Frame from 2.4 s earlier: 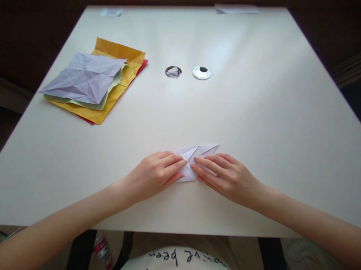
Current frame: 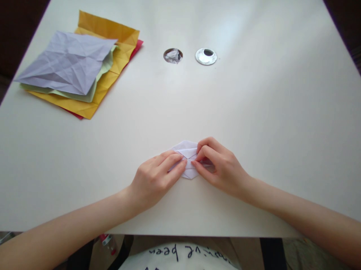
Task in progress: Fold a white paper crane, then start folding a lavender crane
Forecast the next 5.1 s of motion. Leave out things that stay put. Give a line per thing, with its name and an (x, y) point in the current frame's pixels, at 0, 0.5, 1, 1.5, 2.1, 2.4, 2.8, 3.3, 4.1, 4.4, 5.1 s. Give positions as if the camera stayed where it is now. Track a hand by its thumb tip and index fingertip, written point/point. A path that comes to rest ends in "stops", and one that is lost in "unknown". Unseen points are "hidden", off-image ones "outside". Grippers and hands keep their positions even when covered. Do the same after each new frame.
white folded origami paper: (188, 160) (188, 160) (188, 159) (187, 159) (186, 161) (186, 161) (186, 163) (184, 163) (185, 150) (185, 155) (192, 153)
left hand: (179, 169)/(186, 164) (178, 168)/(185, 164) (179, 168)/(187, 161) (182, 180)/(187, 162) (184, 186)/(191, 168) (183, 186)/(192, 168) (171, 189)/(180, 173) (161, 189)/(169, 174) (167, 162)/(170, 145) (179, 159)/(178, 137) (180, 176)/(194, 163)
right hand: (197, 160)/(201, 165) (197, 160)/(201, 165) (196, 160)/(201, 165) (200, 161)/(200, 165) (208, 163)/(208, 169) (194, 167)/(207, 166) (196, 168)/(209, 165) (198, 168)/(210, 165) (199, 161)/(193, 158) (197, 170)/(187, 164) (223, 150)/(215, 149)

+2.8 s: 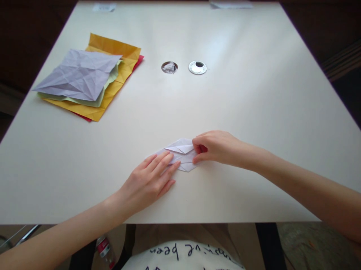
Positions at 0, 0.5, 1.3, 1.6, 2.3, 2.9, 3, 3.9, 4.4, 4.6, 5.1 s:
white folded origami paper: (184, 154) (183, 155) (183, 143) (183, 146) (189, 145) (188, 150) (189, 151) (186, 146) (185, 147) (185, 146) (185, 143)
left hand: (172, 178)/(179, 163) (164, 178)/(170, 165) (168, 154)/(170, 139) (178, 151)/(177, 132) (180, 166)/(191, 154) (171, 158)/(183, 151) (172, 156)/(182, 152) (174, 157)/(186, 149) (179, 160)/(183, 158) (179, 159)/(182, 158) (179, 151)/(178, 153)
right hand: (193, 159)/(205, 156) (195, 160)/(206, 156) (195, 151)/(191, 150) (194, 159)/(185, 153) (215, 140)/(207, 137) (201, 150)/(198, 148) (205, 151)/(202, 148) (199, 153)/(190, 152) (195, 161)/(190, 155) (196, 158)/(191, 155) (193, 148)/(195, 149)

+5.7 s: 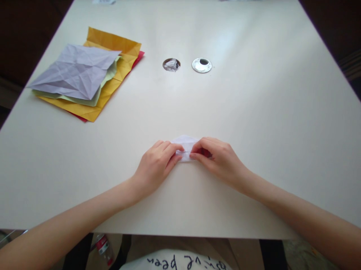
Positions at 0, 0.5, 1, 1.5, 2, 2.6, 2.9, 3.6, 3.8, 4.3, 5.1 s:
white folded origami paper: (186, 149) (186, 150) (185, 150) (185, 148) (185, 149) (186, 150) (190, 162) (187, 162) (184, 164) (185, 160) (184, 157)
left hand: (179, 155)/(181, 153) (180, 156)/(182, 156) (180, 155)/(181, 157) (179, 163)/(186, 156) (174, 169)/(186, 156) (174, 168)/(187, 155) (179, 169)/(186, 153) (173, 158)/(184, 157) (178, 166)/(182, 158) (174, 170)/(182, 163) (177, 165)/(183, 161)
right hand: (194, 153)/(196, 156) (193, 154)/(196, 157) (193, 154)/(195, 157) (191, 155)/(195, 157) (202, 157)/(207, 156) (205, 174)/(196, 164) (194, 206)/(186, 188) (192, 201)/(186, 188) (197, 193)/(189, 183) (199, 172)/(192, 167) (188, 160)/(193, 164)

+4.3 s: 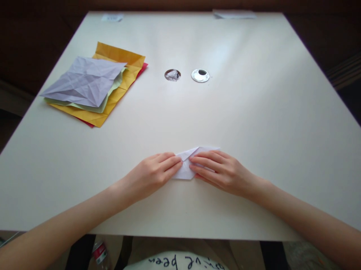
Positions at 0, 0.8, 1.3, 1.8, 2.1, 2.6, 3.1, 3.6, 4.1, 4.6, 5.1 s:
left hand: (176, 172)/(183, 166) (178, 168)/(184, 163) (178, 166)/(182, 164) (177, 171)/(184, 165) (176, 171)/(183, 167) (176, 172)/(183, 167) (173, 175)/(183, 169) (166, 179)/(173, 167) (157, 179)/(162, 168) (182, 166)/(179, 163) (182, 163)/(183, 164)
right hand: (199, 174)/(192, 169) (189, 162)/(194, 166) (190, 161)/(195, 166) (188, 162)/(193, 164) (193, 161)/(197, 165) (206, 165)/(204, 163) (195, 183)/(187, 167) (196, 182)/(187, 169) (196, 181)/(186, 169) (191, 169)/(190, 171) (191, 165)/(189, 168)

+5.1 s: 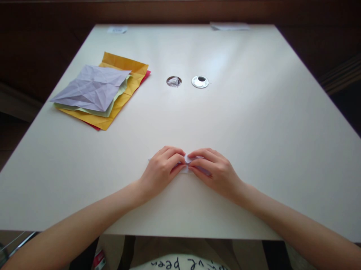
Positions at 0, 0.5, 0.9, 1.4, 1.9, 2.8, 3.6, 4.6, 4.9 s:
white folded origami paper: (187, 161) (189, 163) (188, 164) (187, 165) (188, 161) (188, 160) (186, 146) (187, 146) (189, 148)
left hand: (184, 163)/(185, 164) (182, 163)/(189, 163) (182, 167)/(186, 170) (181, 175)/(185, 174) (182, 165)/(185, 164) (184, 174)/(187, 165) (182, 164)/(187, 153) (183, 174)/(184, 151) (181, 157)/(185, 154)
right hand: (193, 165)/(191, 168) (195, 161)/(192, 162) (196, 167)/(193, 173) (193, 175)/(194, 177) (194, 169)/(192, 171) (196, 169)/(192, 169) (184, 179)/(186, 154) (200, 185)/(206, 150) (202, 161)/(207, 141)

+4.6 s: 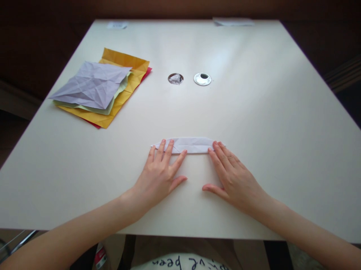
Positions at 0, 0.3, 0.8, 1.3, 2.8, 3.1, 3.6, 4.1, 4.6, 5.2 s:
white folded origami paper: (188, 146) (191, 148) (197, 145) (194, 156) (192, 159) (192, 159) (188, 165) (184, 172) (184, 171) (184, 165)
left hand: (184, 175)/(186, 151) (182, 157)/(186, 153) (183, 149)/(189, 144) (190, 155)/(188, 156) (193, 166)/(192, 162) (195, 167)/(192, 164) (196, 171)/(190, 166) (194, 174)/(186, 174) (192, 171)/(191, 170) (191, 168)/(188, 161)
right hand: (202, 185)/(209, 150) (204, 161)/(210, 141) (236, 143)/(237, 127) (204, 157)/(213, 154) (192, 176)/(198, 168) (194, 170)/(198, 164) (203, 176)/(198, 171) (204, 173)/(197, 175) (202, 172)/(195, 172) (199, 175)/(196, 174)

